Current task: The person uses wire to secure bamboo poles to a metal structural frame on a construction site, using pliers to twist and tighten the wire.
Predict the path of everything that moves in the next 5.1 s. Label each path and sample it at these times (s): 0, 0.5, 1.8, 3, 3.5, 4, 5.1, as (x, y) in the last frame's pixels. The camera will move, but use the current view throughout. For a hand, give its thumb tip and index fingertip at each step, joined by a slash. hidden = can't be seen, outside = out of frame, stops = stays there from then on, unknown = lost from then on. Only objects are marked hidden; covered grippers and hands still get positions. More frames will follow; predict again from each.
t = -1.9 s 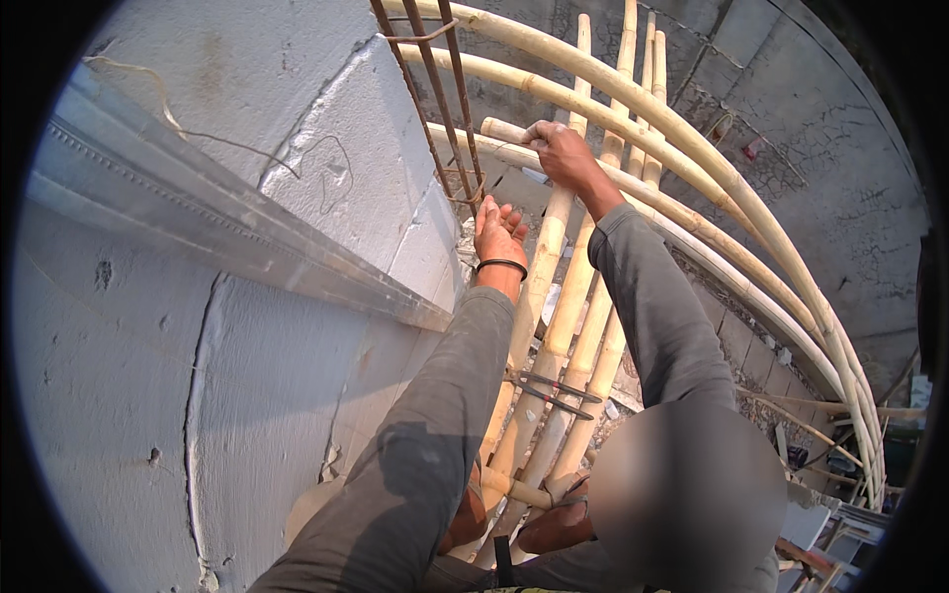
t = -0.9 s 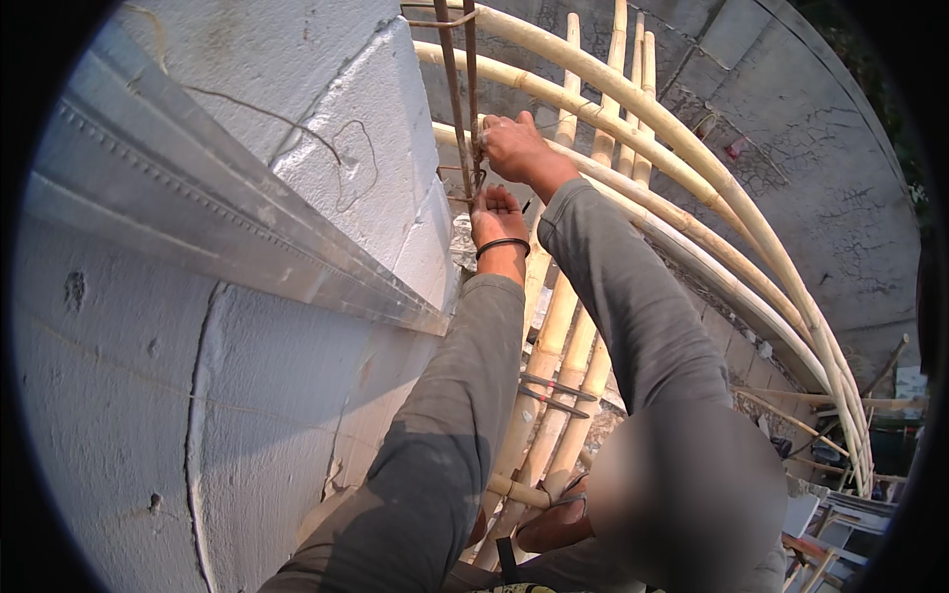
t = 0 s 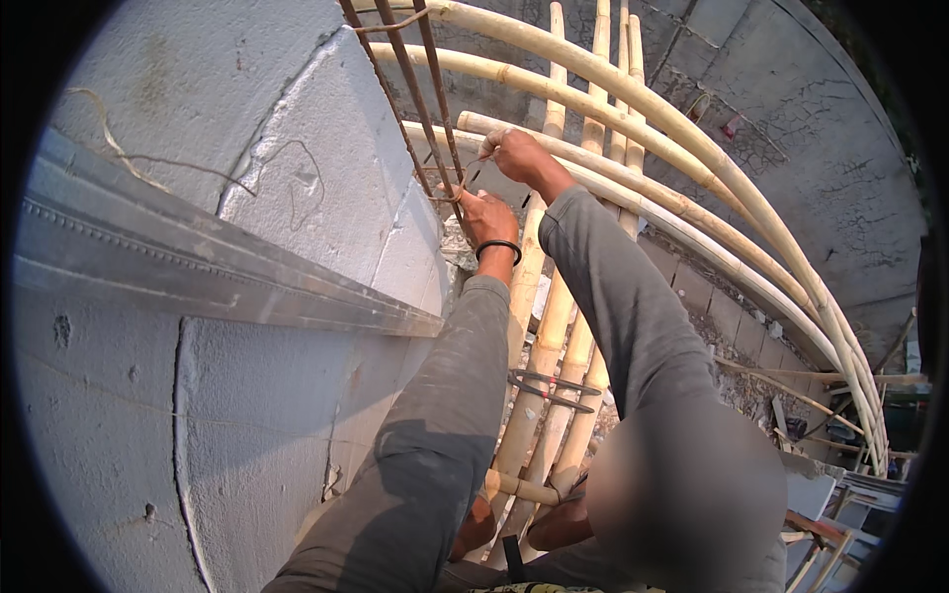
thin tie wire: (474, 173) (471, 179) (511, 197) (517, 177) (473, 183) stops
left hand: (478, 193)/(450, 184) (485, 198)/(469, 191) (470, 192)/(482, 200) (510, 178)/(510, 181) (483, 190)/(490, 192) (476, 186)/(478, 190) (478, 189)/(479, 197)
right hand: (495, 155)/(483, 157) (488, 166)/(474, 165) (539, 190)/(529, 194) (512, 168)/(520, 170) (486, 165)/(496, 162) (464, 152)/(473, 162) (465, 163)/(456, 154)

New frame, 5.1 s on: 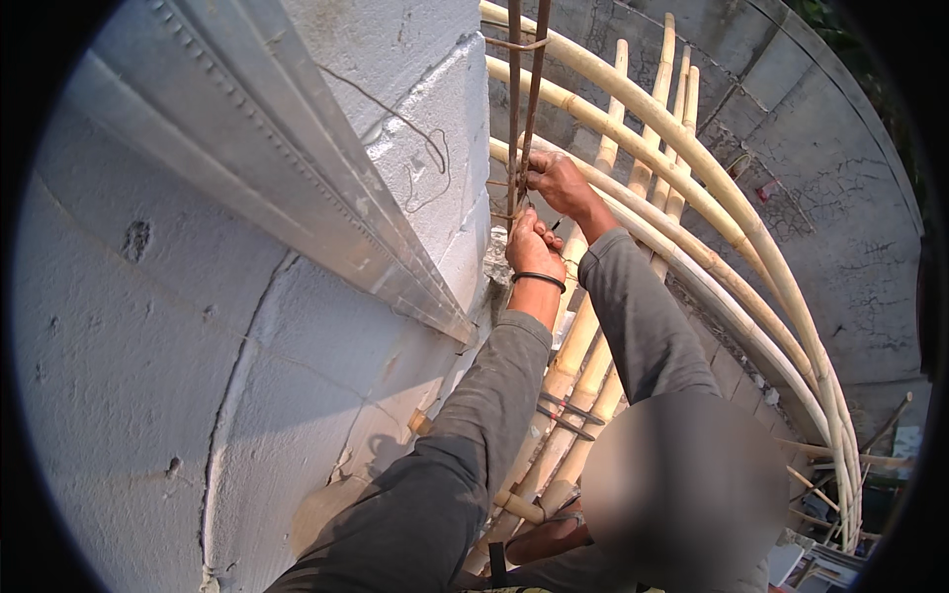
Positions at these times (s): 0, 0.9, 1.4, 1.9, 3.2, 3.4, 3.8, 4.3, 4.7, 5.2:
black metal pliers: (568, 414) (568, 414) (568, 414) (568, 414) (599, 349) (615, 309) (593, 195) (573, 198) (565, 192) (558, 192)
thin tie wire: (525, 196) (520, 205) (535, 189) (524, 198) (511, 212) (510, 204) (517, 193) (530, 190) (523, 189) (511, 190)
left hand: (529, 208)/(529, 216) (526, 209)/(530, 213) (539, 193)/(546, 191) (573, 195)/(576, 193) (530, 206)/(530, 202) (529, 188)/(527, 183) (535, 182)/(530, 179) (551, 193)/(546, 198) (545, 169)/(557, 169) (538, 175)/(538, 206)
right hand: (521, 181)/(514, 170) (514, 183)/(517, 171) (545, 190)/(545, 188) (548, 202)/(547, 203) (581, 349)/(569, 343) (592, 298)/(580, 294) (612, 217)/(606, 210) (601, 209)/(595, 209) (589, 218)/(587, 197) (595, 204)/(602, 207)

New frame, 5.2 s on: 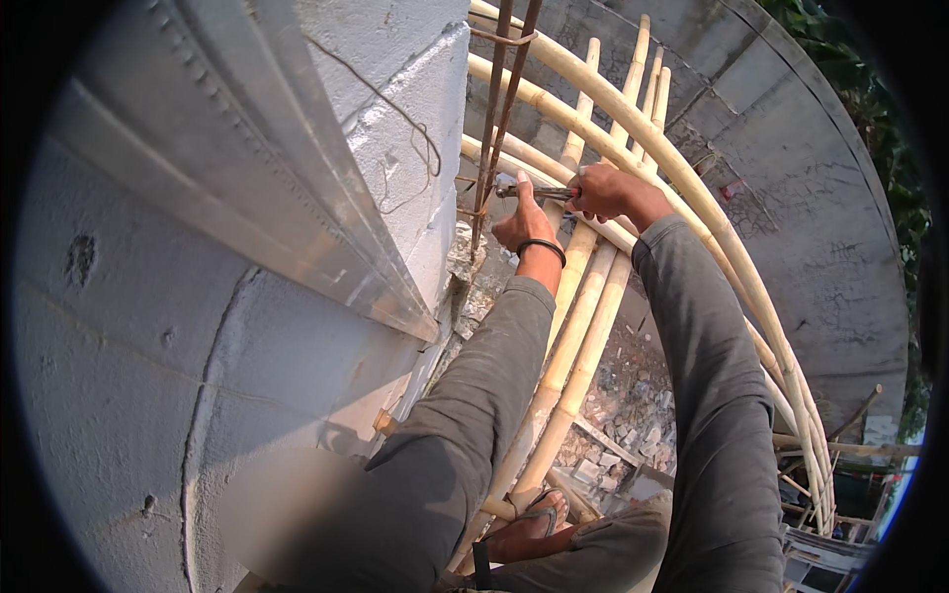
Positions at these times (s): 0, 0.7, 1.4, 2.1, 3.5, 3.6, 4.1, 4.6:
black metal pliers: (544, 193) (563, 209) (566, 206) (549, 220) (572, 173) (576, 178) (567, 198) (557, 187)
left hand: (519, 173)/(516, 204) (536, 173)/(545, 194) (533, 172)/(542, 181) (532, 196)/(534, 197) (531, 151)/(543, 158) (547, 153)/(551, 160) (559, 181)/(544, 194) (556, 166)/(546, 186)
right hand: (575, 205)/(581, 208) (592, 230)/(591, 193) (603, 224)/(596, 196) (570, 265)/(577, 246) (642, 127)/(620, 133) (644, 146)/(656, 136) (598, 207)/(600, 204) (592, 208)/(593, 181)

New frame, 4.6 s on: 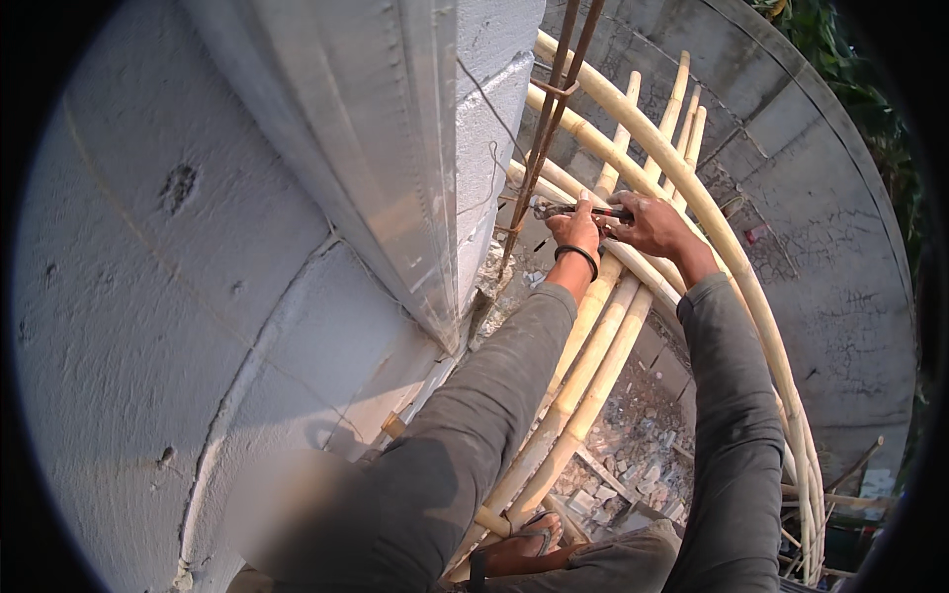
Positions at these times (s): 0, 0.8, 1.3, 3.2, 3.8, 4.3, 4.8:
black metal pliers: (581, 211) (592, 219) (605, 236) (551, 440) stops
thin tie wire: (528, 208) (528, 207) (550, 229) (561, 305) (609, 278) (605, 274) (593, 272)
left hand: (581, 190)/(570, 208) (578, 193)/(580, 208) (579, 195)/(587, 215) (567, 285)/(566, 292) (612, 262)/(596, 266) (598, 222)/(605, 227) (576, 223)/(574, 222)
right hand: (614, 234)/(616, 207) (638, 235)/(635, 212) (623, 264)/(626, 239) (547, 406)/(556, 387) (615, 287)/(600, 295) (625, 301)/(604, 299) (612, 302)/(596, 298)

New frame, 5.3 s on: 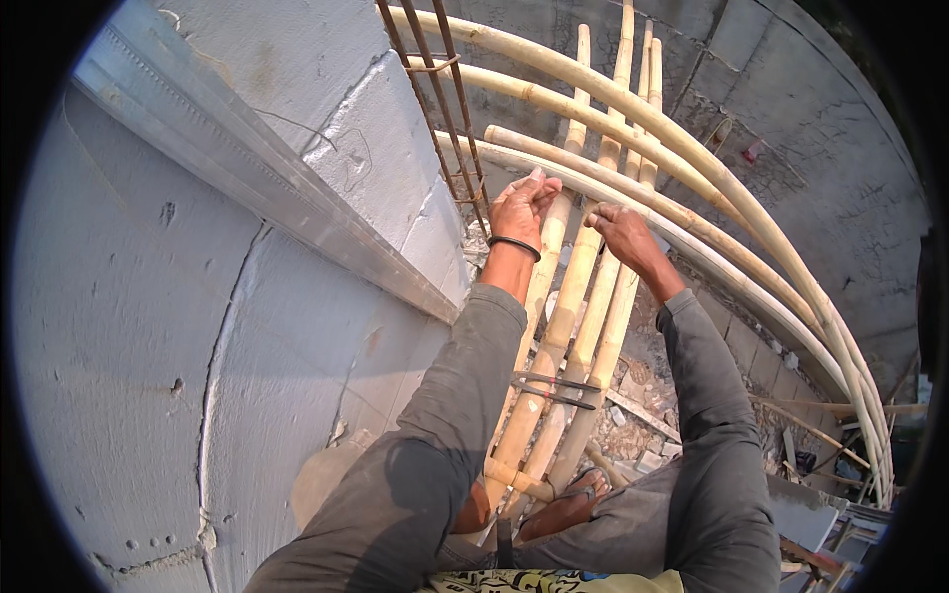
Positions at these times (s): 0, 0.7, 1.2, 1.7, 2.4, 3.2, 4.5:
thin tie wire: (571, 200) (519, 238) (493, 209) (484, 195) (479, 203) (452, 207) (466, 196)
left hand: (526, 175)/(531, 181) (482, 214)/(492, 215) (465, 220)/(472, 221) (468, 211)/(473, 204) (460, 217)/(464, 217) (444, 219)/(446, 220) (465, 196)/(462, 201)
right hand: (580, 220)/(578, 228) (534, 248)/(529, 242) (521, 199)/(514, 197) (502, 182)/(500, 184) (494, 193)/(493, 192) (467, 198)/(465, 201) (469, 206)/(470, 197)

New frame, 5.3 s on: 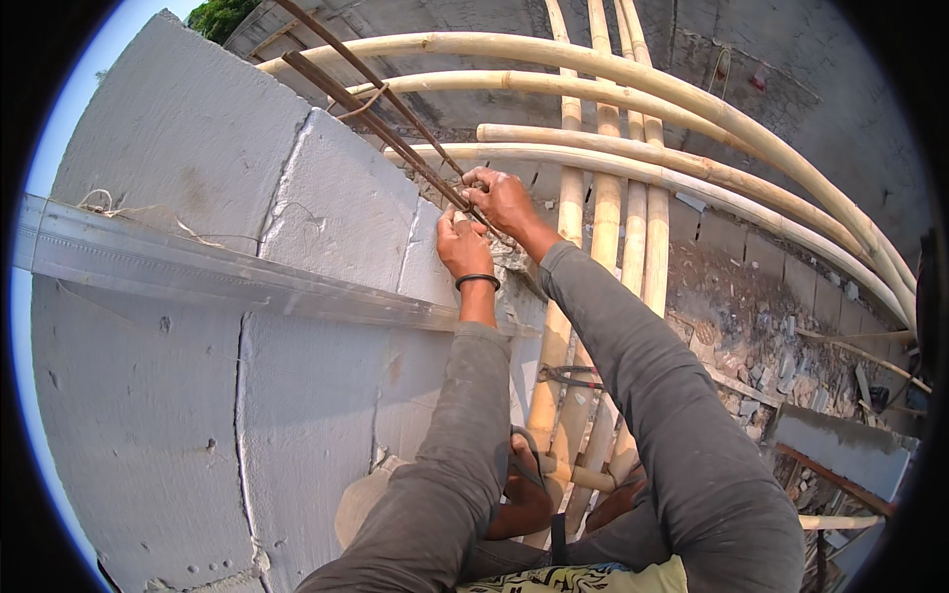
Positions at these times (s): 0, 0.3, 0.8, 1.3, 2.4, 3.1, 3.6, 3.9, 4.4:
right hand: (465, 192)/(468, 184) (466, 193)/(473, 183) (475, 209)/(475, 205) (485, 194)/(483, 197) (484, 223)/(483, 220) (481, 199)/(483, 194) (469, 197)/(471, 198) (469, 190)/(471, 189) (469, 196)/(463, 198)

